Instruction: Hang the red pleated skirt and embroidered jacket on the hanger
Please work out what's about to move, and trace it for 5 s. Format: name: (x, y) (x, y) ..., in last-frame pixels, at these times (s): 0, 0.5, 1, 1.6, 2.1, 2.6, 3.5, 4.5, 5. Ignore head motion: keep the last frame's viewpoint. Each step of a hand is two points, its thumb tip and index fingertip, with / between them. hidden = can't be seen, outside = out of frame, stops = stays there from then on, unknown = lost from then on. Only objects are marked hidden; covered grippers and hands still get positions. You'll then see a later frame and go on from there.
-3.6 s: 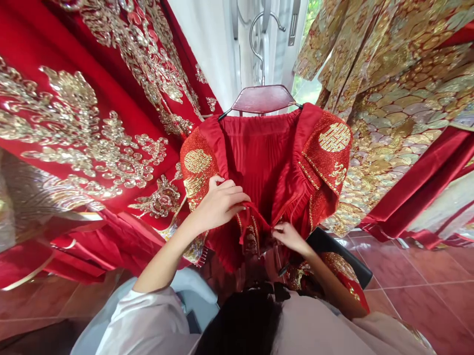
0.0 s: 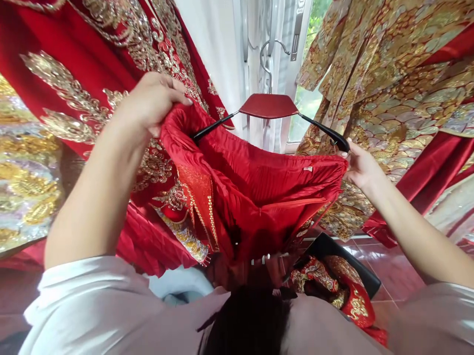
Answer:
red pleated skirt: (253, 197) (269, 203) (274, 195) (265, 187) (264, 193) (255, 189) (269, 186) (263, 186) (268, 188)
left hand: (192, 106)/(190, 102) (270, 152)/(269, 153) (308, 112)/(299, 119) (303, 109)/(303, 115) (235, 164)/(220, 160) (166, 104)/(168, 114) (226, 148)/(221, 148) (226, 115)/(227, 125) (234, 114)/(219, 131)
right hand: (344, 139)/(346, 153) (340, 131)/(340, 150) (359, 121)/(333, 150) (293, 124)/(298, 129) (280, 117)/(293, 115) (271, 120)/(280, 118) (313, 130)/(308, 126) (316, 195)/(310, 195) (305, 122)/(316, 135)

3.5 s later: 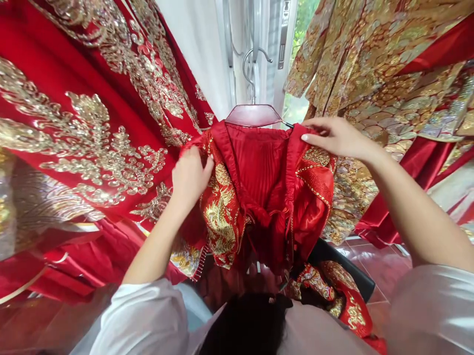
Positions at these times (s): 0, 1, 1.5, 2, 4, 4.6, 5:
left hand: (214, 154)/(208, 153) (212, 120)/(214, 130) (220, 119)/(204, 136) (220, 119)/(210, 139) (217, 130)/(197, 147) (213, 135)/(211, 151) (214, 137)/(210, 153)
right hand: (302, 135)/(296, 131) (307, 200)/(302, 199) (293, 127)/(304, 140) (290, 114)/(307, 125) (316, 130)/(318, 140) (344, 166)/(352, 139) (350, 193)/(344, 193)

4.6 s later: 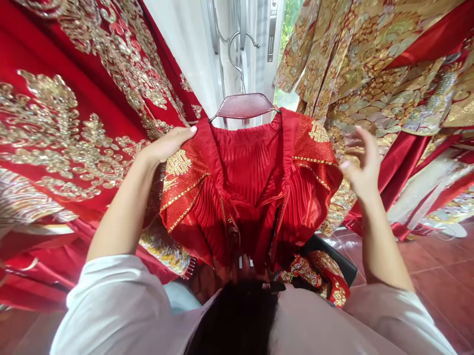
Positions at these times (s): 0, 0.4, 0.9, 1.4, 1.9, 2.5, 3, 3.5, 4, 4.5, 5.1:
left hand: (199, 128)/(199, 145) (200, 129)/(198, 147) (199, 126)/(205, 134) (204, 117)/(201, 136) (209, 151)/(196, 134) (246, 230)/(245, 228) (247, 229)/(250, 227) (247, 241)/(251, 242) (245, 236)/(250, 237) (245, 229)/(249, 232) (246, 237)/(247, 241)
right hand: (332, 160)/(340, 133) (338, 187)/(332, 187) (284, 124)/(281, 122) unknown

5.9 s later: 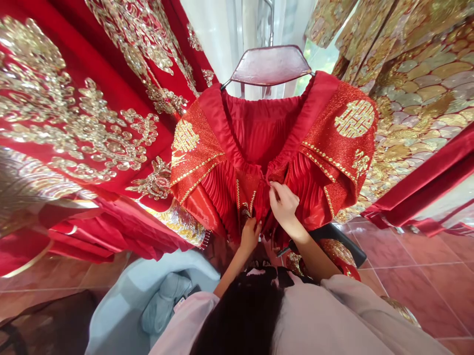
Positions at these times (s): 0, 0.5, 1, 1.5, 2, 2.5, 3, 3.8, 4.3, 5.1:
red pleated skirt: (270, 163) (269, 163) (270, 165) (270, 166) (270, 167) (270, 165) (271, 160) (270, 163) (270, 165) (270, 173)
left hand: (258, 223)/(260, 227) (258, 223)/(260, 228) (253, 204)/(257, 205) (250, 197)/(259, 205) (260, 209)/(268, 219) (256, 194)/(255, 196) (254, 195)/(248, 188) (223, 204)/(220, 201) (252, 183)/(246, 192) (262, 158)/(259, 152)
right hand: (276, 186)/(270, 183) (267, 183)/(259, 171) (265, 190)/(265, 193) (274, 194)/(271, 190) (258, 201)/(255, 210) (256, 202)/(257, 209) (256, 205)/(258, 210) (261, 203)/(259, 205) (289, 183)/(285, 166) (286, 139)/(280, 141)

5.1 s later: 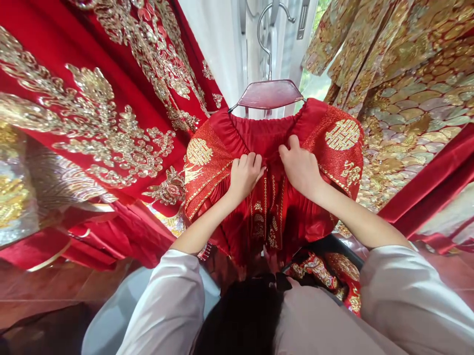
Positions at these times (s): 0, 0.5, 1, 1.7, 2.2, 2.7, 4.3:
left hand: (264, 169)/(261, 164) (264, 159)/(260, 154) (237, 147)/(236, 150) (261, 150)/(260, 153) (246, 150)/(245, 153) (251, 145)/(248, 150) (220, 130)/(202, 137)
right hand: (285, 152)/(279, 154) (283, 145)/(287, 147) unknown

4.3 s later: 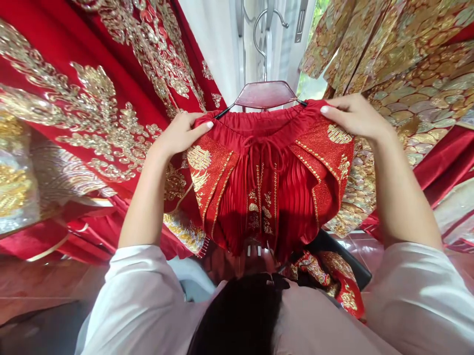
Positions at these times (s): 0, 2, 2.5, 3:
red pleated skirt: (267, 177) (252, 155) stops
red and gold embroidered jacket: (327, 276) (315, 272) (257, 210) (192, 215)
right hand: (318, 111)/(340, 122) (303, 245)/(291, 245) (274, 177)/(306, 183) (210, 176)/(233, 177)

